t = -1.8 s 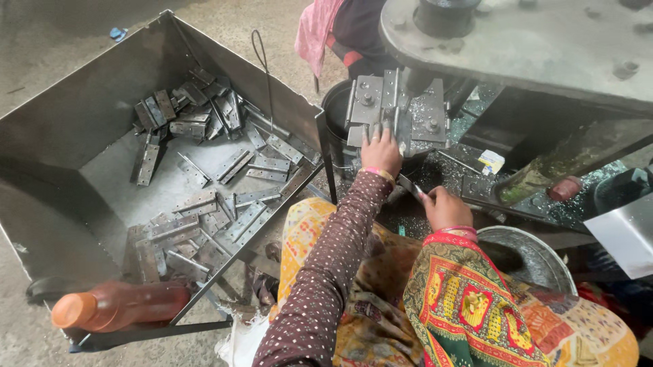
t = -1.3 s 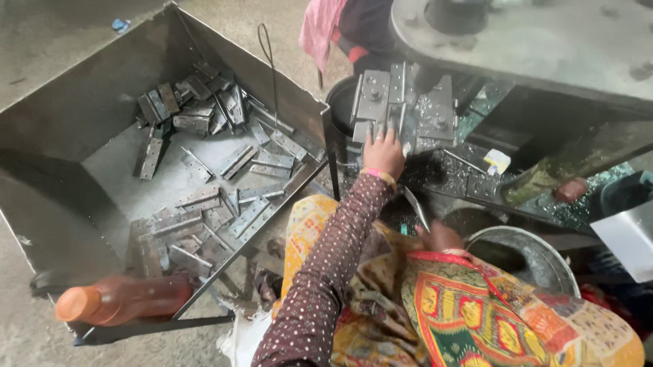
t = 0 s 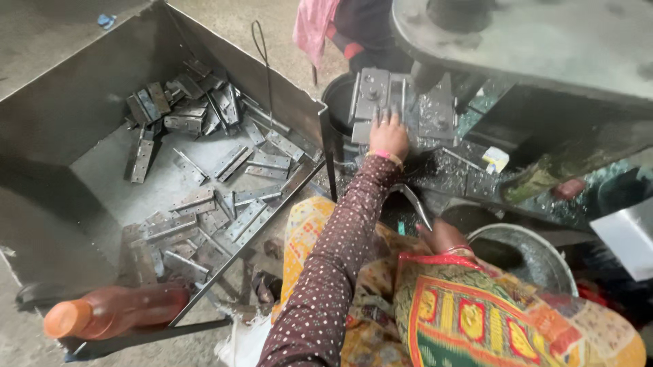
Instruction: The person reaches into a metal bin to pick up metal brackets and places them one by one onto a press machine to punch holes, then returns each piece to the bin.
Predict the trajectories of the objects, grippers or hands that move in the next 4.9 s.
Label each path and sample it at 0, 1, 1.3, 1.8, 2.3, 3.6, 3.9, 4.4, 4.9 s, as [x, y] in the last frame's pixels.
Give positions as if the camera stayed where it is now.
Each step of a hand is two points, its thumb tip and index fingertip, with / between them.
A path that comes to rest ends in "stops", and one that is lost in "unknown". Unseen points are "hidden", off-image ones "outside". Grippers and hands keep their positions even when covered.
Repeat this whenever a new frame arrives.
curved metal press lever: [418, 207] [436, 195] [428, 190] [429, 190] [420, 188] [425, 191] [419, 209] [421, 217] [438, 203]
steel hinge bracket: [403, 99] [412, 148] [402, 117] [392, 125] [409, 125] [407, 107] [408, 101] [407, 99] [414, 93]
left hand: [401, 130]/[398, 125] [404, 172]/[406, 156] [410, 151]/[411, 146] [387, 140]/[381, 121] [411, 150]/[401, 131] [405, 136]/[399, 127] [404, 135]/[401, 125] [403, 127]/[400, 117] [350, 155]/[349, 144]
right hand: [416, 227]/[429, 230] [443, 184]/[454, 190] [446, 184]/[456, 189] [440, 186]/[451, 192] [427, 196]/[443, 199] [426, 214]/[439, 215] [413, 245]/[434, 238] [419, 235]/[435, 241] [443, 208]/[460, 215]

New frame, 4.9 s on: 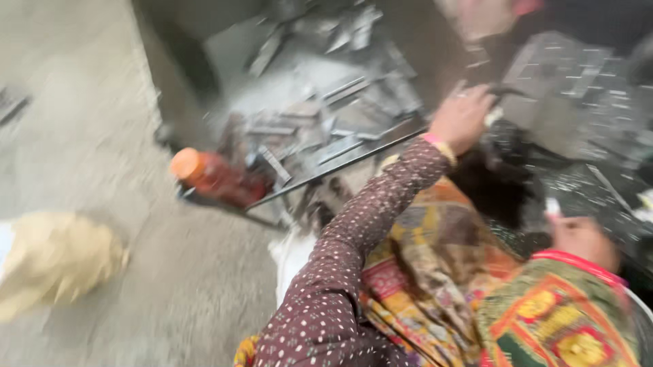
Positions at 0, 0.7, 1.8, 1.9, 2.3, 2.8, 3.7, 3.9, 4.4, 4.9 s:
curved metal press lever: [551, 206] [567, 198] [549, 191] [550, 189] [548, 188] [551, 189] [535, 199] [533, 203] [532, 199] [537, 192]
steel hinge bracket: [590, 73] [590, 73] [590, 73] [590, 73] [590, 73] [624, 42] hidden hidden hidden hidden
steel hinge bracket: [301, 110] [302, 101] [405, 119] [488, 122] [640, 122] [641, 114] [632, 104] [632, 107] [636, 98] [617, 81]
left hand: [478, 114]/[482, 101] [323, 101]/[310, 97] [379, 129]/[395, 115] [426, 133]/[451, 115] [556, 154]/[581, 127] [558, 144]/[559, 128] [564, 130]/[565, 110] [551, 130]/[556, 114] [554, 132]/[558, 114] [561, 114]/[554, 103]
right hand: [556, 213]/[572, 228] [586, 217]/[600, 230] [554, 205]/[565, 213] [553, 204]/[565, 214] [553, 205]/[563, 217] [550, 203]/[557, 221] [528, 217]/[541, 226] [532, 216]/[537, 231] [524, 217]/[534, 234] [531, 207]/[539, 229]

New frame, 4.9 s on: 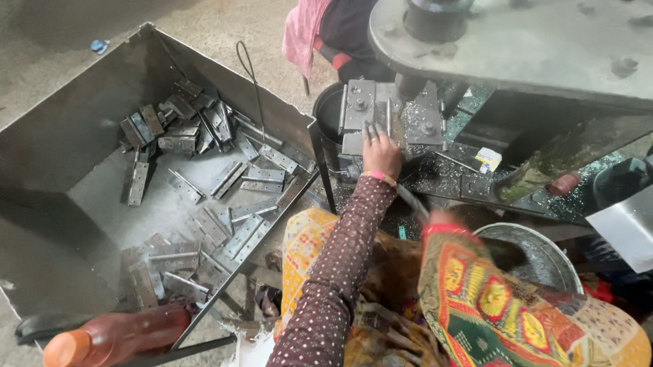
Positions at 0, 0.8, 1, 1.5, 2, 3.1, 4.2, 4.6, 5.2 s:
curved metal press lever: [413, 202] [411, 208] [415, 206] [411, 207] [411, 220] [420, 196] [414, 205] [414, 207] [412, 214]
steel hinge bracket: [390, 120] [390, 120] [392, 120] [389, 108] [385, 103] [370, 152] [398, 133] [391, 123] [386, 124]
left hand: [391, 143]/[384, 137] [390, 146]/[382, 137] [392, 147]/[385, 135] [390, 140]/[387, 131] [388, 133]/[384, 127] [396, 144]/[399, 130] [391, 155]/[387, 140] [389, 137]/[385, 125] [389, 146]/[381, 137]
right hand: [415, 215]/[431, 228] [413, 225]/[426, 235] [414, 217]/[429, 228] [412, 226]/[426, 233] [409, 236]/[427, 246] [435, 187]/[448, 191] [414, 230]/[429, 226] [414, 224]/[432, 224] [411, 234]/[426, 238]

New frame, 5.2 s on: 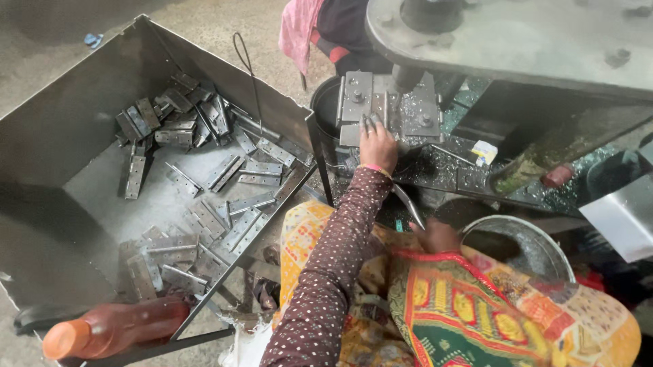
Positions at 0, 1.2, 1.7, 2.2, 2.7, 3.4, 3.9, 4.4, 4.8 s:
curved metal press lever: [410, 205] [410, 199] [417, 194] [429, 206] [439, 179] [444, 184] [412, 188] [412, 188] [418, 191]
steel hinge bracket: [386, 112] [389, 104] [388, 95] hidden hidden hidden [387, 95] stops
steel hinge bracket: hidden hidden hidden hidden hidden [224, 210] [294, 175] [391, 137] [391, 137]
left hand: [388, 137]/[381, 128] [388, 139]/[387, 129] [386, 125]/[384, 117] [342, 144]/[337, 122] [227, 201]/[209, 193] [224, 218]/[223, 202] [289, 193]/[294, 184] [390, 167]/[387, 143] [398, 172]/[399, 148]
right hand: [410, 225]/[424, 229] [414, 222]/[431, 221] [418, 216]/[432, 214] [424, 212]/[444, 217] [454, 187]/[465, 192] [459, 195]/[471, 198] [421, 198]/[434, 197] stops

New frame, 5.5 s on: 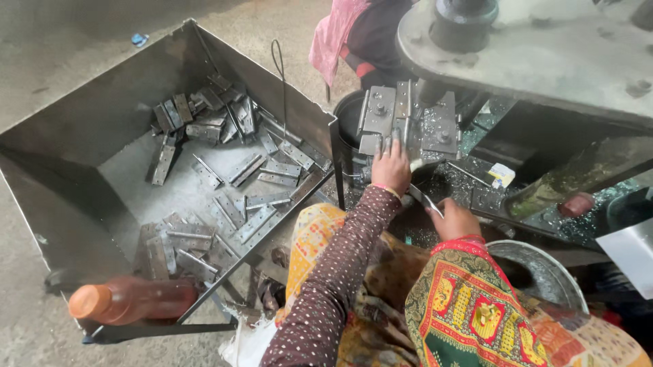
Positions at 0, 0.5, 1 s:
left hand: [405, 161]/[403, 142] [403, 162]/[401, 155] [406, 161]/[400, 149]
right hand: [428, 209]/[441, 209] [424, 222]/[440, 224] [426, 219]/[442, 225]

